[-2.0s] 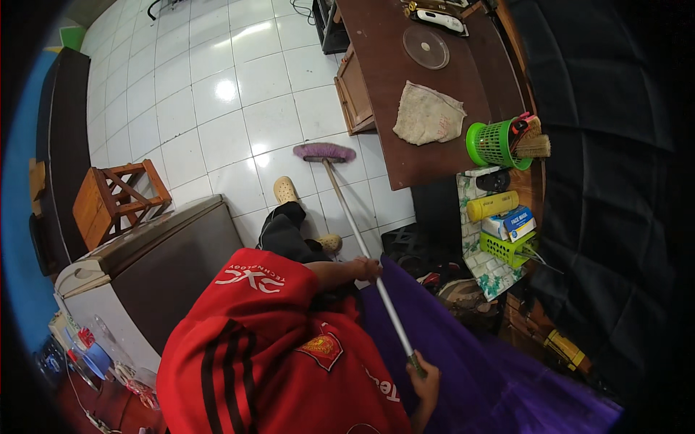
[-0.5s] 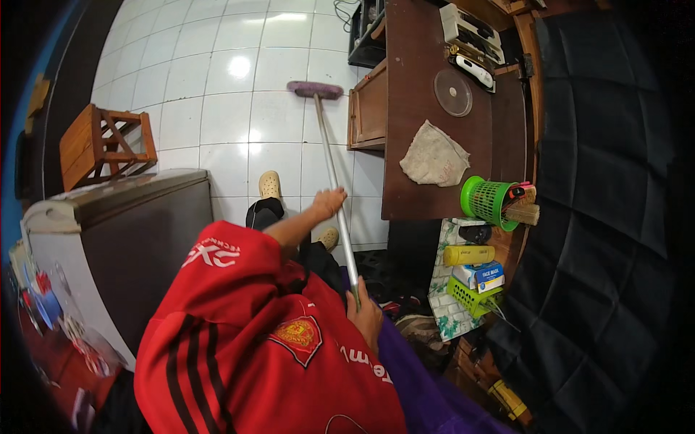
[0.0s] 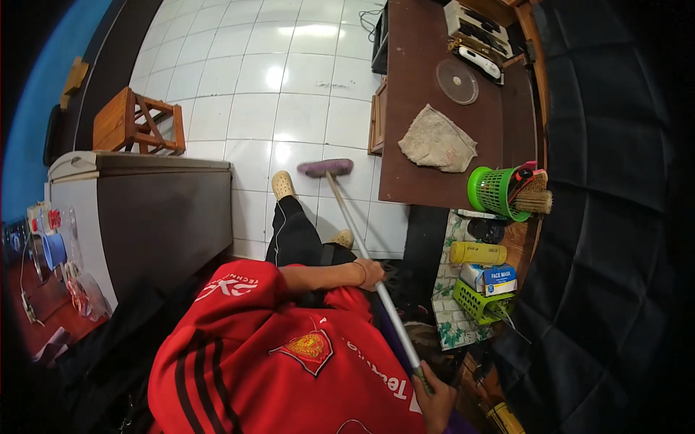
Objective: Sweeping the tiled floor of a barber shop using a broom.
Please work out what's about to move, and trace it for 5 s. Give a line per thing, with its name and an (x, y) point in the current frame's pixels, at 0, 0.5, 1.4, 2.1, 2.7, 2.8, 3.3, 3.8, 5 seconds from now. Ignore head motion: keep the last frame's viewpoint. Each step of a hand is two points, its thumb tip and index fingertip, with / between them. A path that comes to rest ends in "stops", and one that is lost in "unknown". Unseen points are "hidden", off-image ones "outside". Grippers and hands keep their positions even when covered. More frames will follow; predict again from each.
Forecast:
broom with silver handle and purple head: (364, 252) (306, 169) (294, 180) (168, 194) (180, 164) (174, 146) (170, 36) (170, 52) (128, 37)
left hand: (372, 285)/(377, 278) (323, 200)/(325, 185) (328, 209)/(324, 201) (253, 179)/(246, 189) (238, 139)/(238, 149) (233, 118)/(232, 128) (236, 16)/(232, 20) (223, 51)/(222, 54) (173, 30)/(170, 35)
right hand: (414, 374)/(423, 358) (344, 269)/(350, 249) (346, 282)/(348, 261) (110, 55)/(137, 91) (154, 30)/(165, 41) (150, 9)/(160, 18) unknown

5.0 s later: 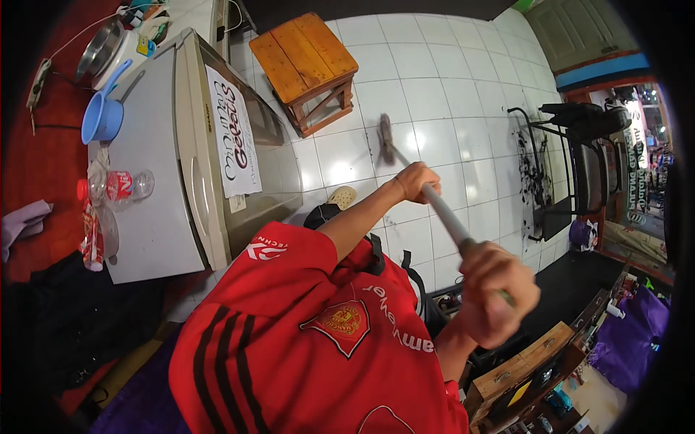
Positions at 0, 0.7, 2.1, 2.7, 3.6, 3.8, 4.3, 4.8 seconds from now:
broom with silver handle and purple head: (421, 184) (418, 164) (381, 338) (298, 361) (385, 303) (352, 334) (351, 305) (381, 262)
left hand: (434, 193)/(427, 191) (425, 192)/(414, 189) (372, 349)/(376, 341) (275, 362)/(283, 364) (354, 322)/(362, 315) (325, 354)/(328, 349) (325, 329)/(329, 327) (356, 278)/(361, 269)
right hand: (503, 304)/(487, 295) (522, 255)/(504, 259) outside outside (335, 408)/(346, 405) outside (319, 410)/(329, 409) (328, 364)/(343, 363)

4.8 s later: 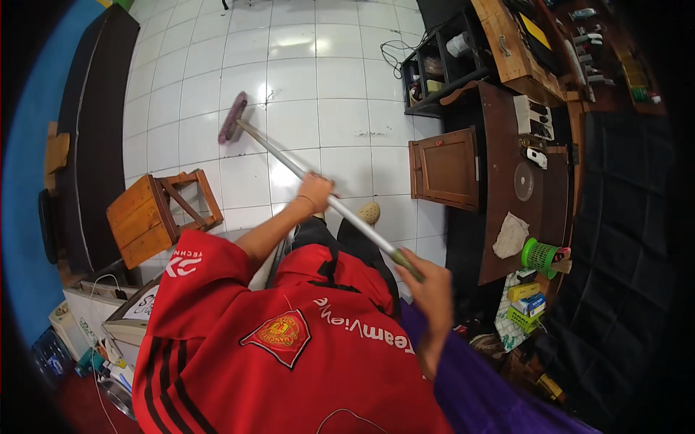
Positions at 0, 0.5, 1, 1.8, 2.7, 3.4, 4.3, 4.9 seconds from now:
broom with silver handle and purple head: (306, 179) (409, 255) (390, 188) (456, 278) (452, 222) (454, 216) (402, 111) (377, 121)
left hand: (336, 202)/(327, 195) (421, 294)/(423, 290) (380, 213)/(382, 210) (444, 299)/(446, 297) (439, 253)/(443, 251) (439, 248)/(446, 248) (420, 108)/(413, 105) (387, 107)/(385, 107)
right hand: (402, 271)/(408, 252) (471, 357)/(476, 349) (447, 281)/(450, 272) (499, 345)/(497, 348) (506, 318)/(498, 323) (519, 304)/(505, 313) (493, 173)/(488, 164) (420, 134)/(427, 127)

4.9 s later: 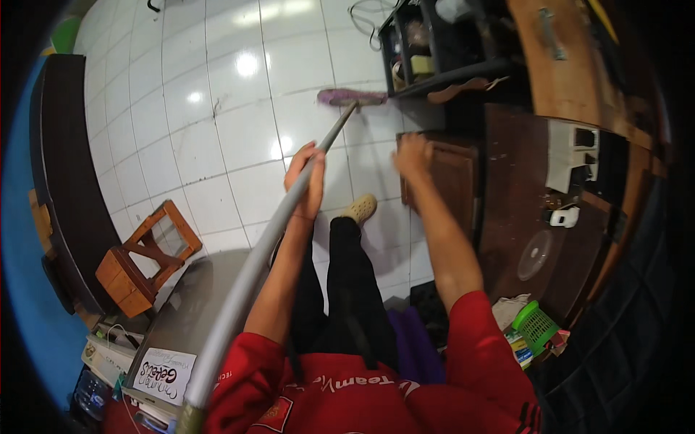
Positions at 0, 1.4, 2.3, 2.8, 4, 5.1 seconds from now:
broom with silver handle and purple head: (304, 182) (287, 183) (283, 190) (288, 190) (443, 278) (467, 249)
small wooden cabinet with door: (441, 179) (430, 187) (427, 195) (426, 232) (426, 254) (426, 254)
left hand: (318, 155)/(318, 151) (305, 164)/(308, 163) (304, 174)/(305, 173) (307, 176)/(309, 174) (441, 233)/(442, 219) (454, 228)/(440, 221)
right hand: (396, 152)/(409, 137) (387, 228)/(399, 219) (403, 220)/(420, 205) (403, 277)/(409, 260) outside outside

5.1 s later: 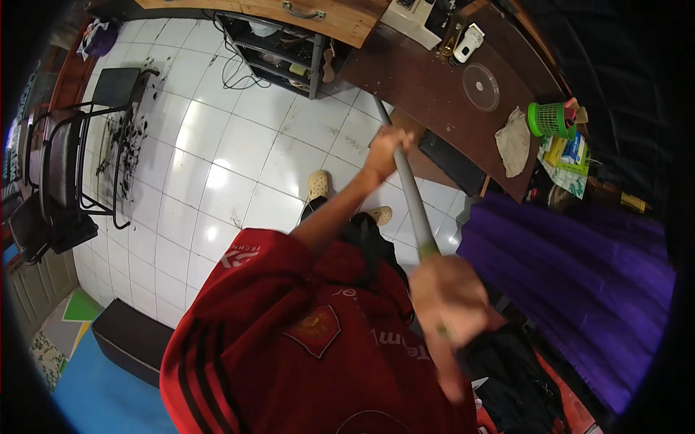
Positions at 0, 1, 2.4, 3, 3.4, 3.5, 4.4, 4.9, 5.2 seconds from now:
broom with silver handle and purple head: (400, 161) (406, 159) (444, 273) (436, 302) (341, 253) (328, 255) (347, 242) (433, 322) (386, 290)
left hand: (410, 140)/(400, 146) (428, 160)/(417, 160) (425, 247)/(421, 246) (435, 284)/(425, 281) (338, 243)/(332, 238) (327, 243)/(321, 240) (346, 241)/(343, 230) (429, 319)/(430, 314) (382, 284)/(380, 279)
right hand: (418, 310)/(426, 306) (538, 400)/(495, 354) (469, 391)/(485, 370) (447, 410)/(452, 406) (480, 322)/(462, 336) (475, 317)/(459, 331) (454, 328)/(441, 336) outside (465, 399)/(447, 401)

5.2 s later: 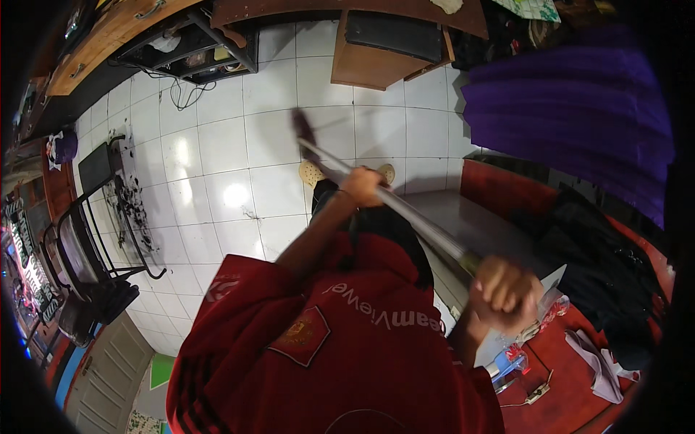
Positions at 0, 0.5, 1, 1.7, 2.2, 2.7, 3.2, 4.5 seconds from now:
broom with silver handle and purple head: (367, 184) (314, 174) (411, 153) (435, 123) (394, 200) (328, 167) (357, 150) (341, 110)
small wooden cabinet with door: (387, 49) (387, 49) (387, 49) (387, 49) (387, 49) (387, 49) (383, 56) (395, 70)
left hand: (384, 192)/(381, 188) (361, 176)/(355, 167) (414, 156)/(409, 151) (407, 89)/(394, 117) (358, 163)/(362, 168) (321, 151)/(320, 161) (387, 147)/(380, 144) (393, 89)/(382, 66)
right hand: (527, 293)/(503, 306) (609, 333)/(589, 307) (638, 241)/(571, 205) unknown

